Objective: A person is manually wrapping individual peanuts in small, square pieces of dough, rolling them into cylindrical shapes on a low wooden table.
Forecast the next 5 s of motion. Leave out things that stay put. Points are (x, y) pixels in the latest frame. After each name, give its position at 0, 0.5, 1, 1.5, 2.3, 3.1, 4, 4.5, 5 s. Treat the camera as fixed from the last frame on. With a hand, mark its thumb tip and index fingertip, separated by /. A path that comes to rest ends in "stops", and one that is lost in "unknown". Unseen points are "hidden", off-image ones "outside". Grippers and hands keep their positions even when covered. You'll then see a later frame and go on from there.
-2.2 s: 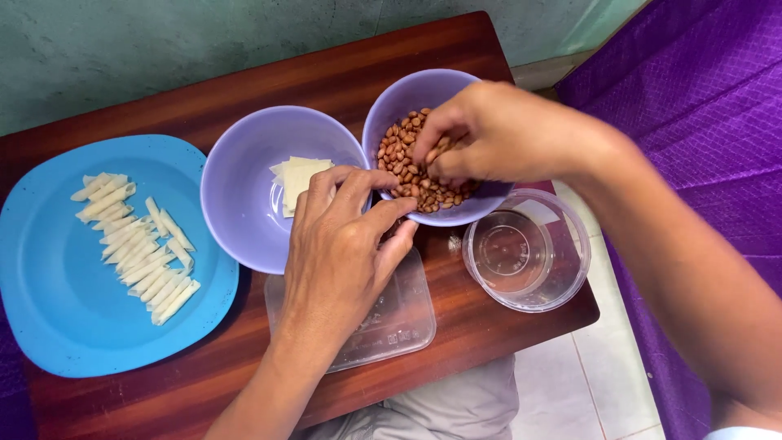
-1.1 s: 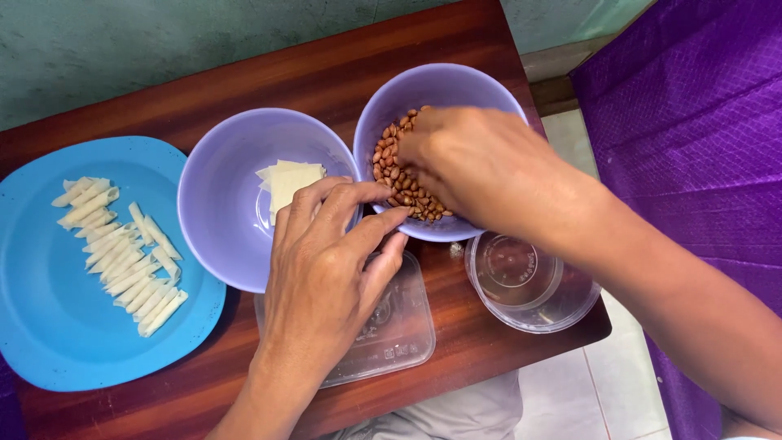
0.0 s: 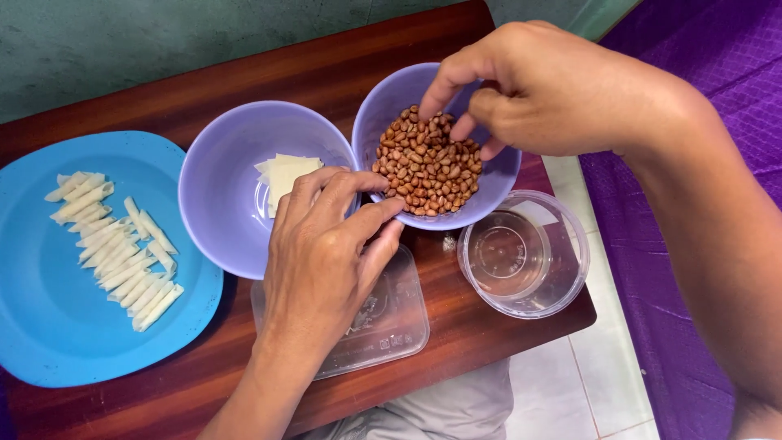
left hand: (395, 228)/(400, 208) (399, 235)/(404, 215) (404, 240)/(408, 218) (404, 241)/(406, 220) (346, 343)/(345, 323) (325, 342)/(324, 331) (326, 339)/(325, 328) (331, 341)/(328, 333) (334, 341)/(330, 334)
right hand: (504, 108)/(435, 113) (498, 122)/(474, 104) (459, 152)/(442, 134) (449, 155)/(443, 144) (407, 347)/(394, 329) (353, 337)/(345, 329) (348, 338)/(339, 334) (343, 337)/(339, 327) (350, 345)/(343, 337)

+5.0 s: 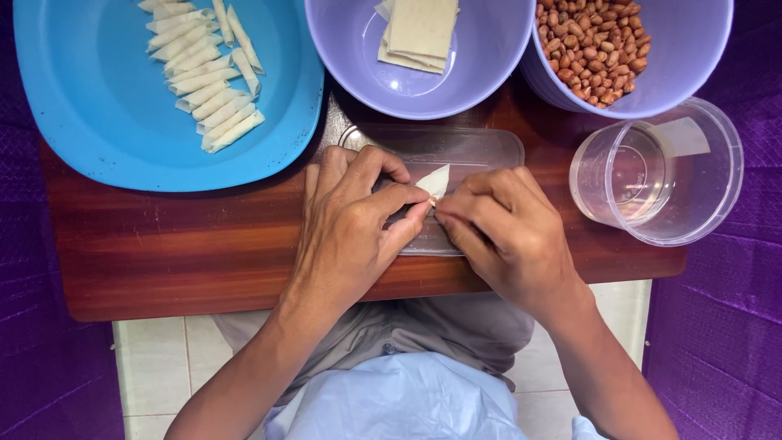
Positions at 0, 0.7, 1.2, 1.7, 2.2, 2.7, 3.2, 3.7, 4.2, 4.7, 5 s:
small square dough wrapper: (434, 185) (435, 181) (434, 179) (432, 185) (440, 179) (438, 178) (438, 176) (450, 184) (483, 215) (594, 220) (605, 228)
left hand: (424, 208)/(425, 199) (421, 203)/(423, 191) (421, 204)/(424, 183) (423, 203)/(426, 168) (423, 203)/(428, 184) (426, 195)/(429, 175) (426, 191)/(429, 171) (440, 219)/(439, 194) (474, 230)/(481, 221) (569, 230)/(565, 230) (576, 238)/(571, 235)
right hand: (444, 217)/(443, 206) (437, 198)/(436, 187) (438, 196)/(437, 185) (441, 197)/(443, 183) (439, 194)/(446, 187) (442, 190)/(446, 180) (443, 191)/(447, 182) (455, 198)/(462, 186) (484, 243)/(500, 228) (730, 193)/(645, 176) (707, 180)/(647, 181)

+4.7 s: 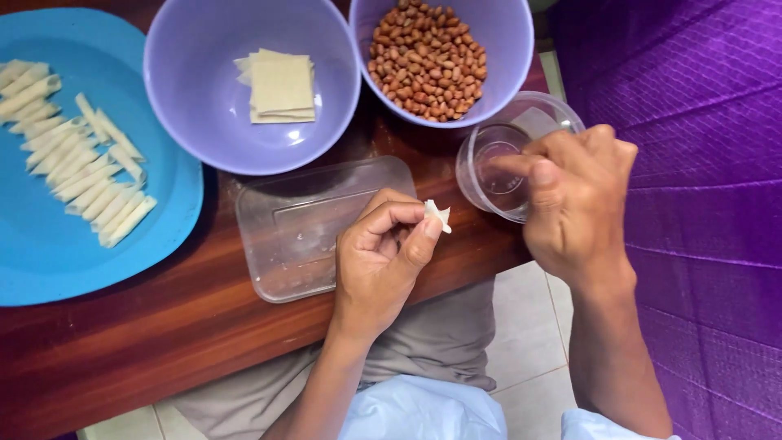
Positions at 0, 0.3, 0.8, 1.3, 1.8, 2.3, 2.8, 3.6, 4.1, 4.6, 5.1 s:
small square dough wrapper: (437, 216) (450, 221) (451, 221) (450, 218) (449, 219) (429, 224) (303, 287) (33, 163) outside outside outside
left hand: (437, 229)/(437, 230) (449, 233)/(448, 232) (449, 235)/(448, 231) (446, 229)/(446, 230) (445, 232)/(446, 228) (431, 242)/(429, 235) (308, 328)/(277, 312) outside outside outside outside
right hand: (534, 163)/(491, 164) (529, 155)/(500, 167) (530, 152)/(495, 166) (543, 247)/(497, 222) (504, 264)/(465, 216) (458, 255)/(470, 210) (339, 311)/(341, 223) outside outside outside outside/(274, 96)

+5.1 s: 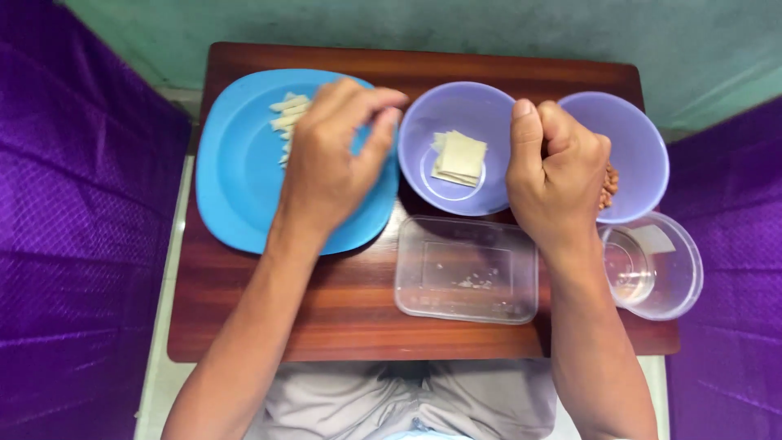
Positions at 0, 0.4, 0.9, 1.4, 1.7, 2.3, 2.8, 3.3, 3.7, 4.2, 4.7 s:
left hand: (393, 115)/(399, 102) (443, 166)/(452, 162) (452, 172)/(452, 166) (450, 173)/(451, 173) (443, 177)/(450, 170) (440, 182)/(448, 179) (444, 179)/(451, 175) (445, 175)/(450, 174) (462, 151)/(463, 146) (453, 165)/(467, 141) (447, 160)/(463, 133)
right hand: (524, 104)/(539, 166) (542, 149)/(542, 116) (538, 142)/(538, 115) (532, 137)/(531, 112) (531, 137)/(529, 111) (532, 140)/(531, 114) (533, 141)/(533, 114) (532, 140)/(532, 113) (533, 141)/(536, 117) (511, 177)/(492, 173) (491, 196)/(483, 176)

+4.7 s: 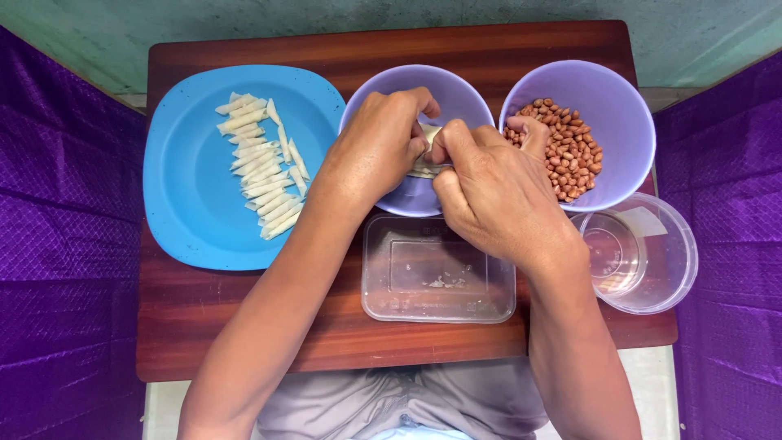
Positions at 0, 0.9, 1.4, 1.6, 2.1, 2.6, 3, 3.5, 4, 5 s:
small square dough wrapper: (429, 141) (420, 131) (423, 62) (425, 99) (444, 134) (451, 123) (440, 101) (444, 127) (425, 144) (429, 232)
clear rectangular plastic lid: (439, 269) (439, 269) (439, 269) (439, 269) (439, 269) (439, 269) (439, 269) (439, 269) (439, 269) (434, 250)
left hand: (416, 144)/(429, 115) (408, 109)/(420, 76) (411, 60)/(425, 26) (415, 91)/(449, 40) (432, 121)/(462, 75) (439, 129)/(445, 123) (434, 107)/(435, 115) (454, 97)/(422, 123) (435, 103)/(438, 112) (423, 280)/(446, 247)
right hand: (454, 173)/(445, 154) (449, 173)/(439, 164) (457, 158)/(443, 155) (497, 131)/(481, 115) (474, 139)/(511, 73) (480, 135)/(518, 77) (501, 118)/(514, 81) (471, 121)/(467, 78) (459, 156)/(455, 80) (501, 268)/(505, 234)

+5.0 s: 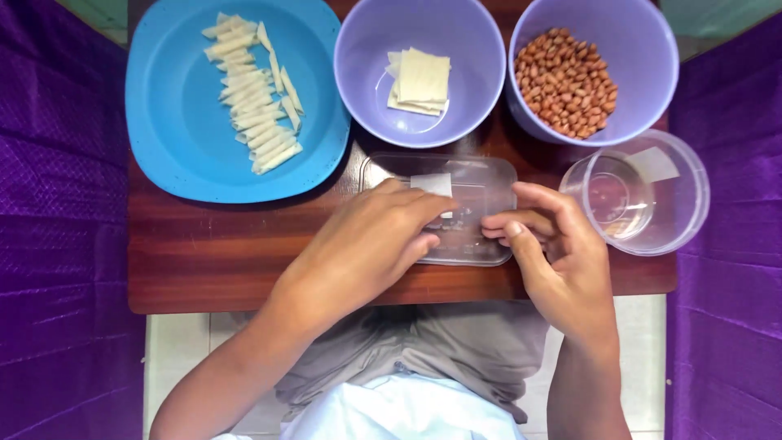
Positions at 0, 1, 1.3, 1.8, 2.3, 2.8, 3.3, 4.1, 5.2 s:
small square dough wrapper: (433, 192) (426, 235) (424, 235) (420, 234) (433, 230) stops
clear rectangular plastic lid: (437, 209) (428, 233) (426, 233) stops
left hand: (425, 244)/(451, 208) (430, 261)/(422, 207) (429, 255)/(427, 224) (423, 261)/(425, 225) (490, 194)/(503, 178) (518, 126)/(526, 116) (515, 123)/(532, 109) (519, 127)/(535, 114) (529, 130)/(549, 115)
right hand: (510, 231)/(517, 193) (491, 256)/(462, 208) (491, 256)/(461, 208) (486, 277)/(459, 233) (596, 176)/(616, 174) (530, 127)/(519, 95) (536, 132)/(525, 70) (658, 49)/(616, 40) (561, 119)/(543, 62)

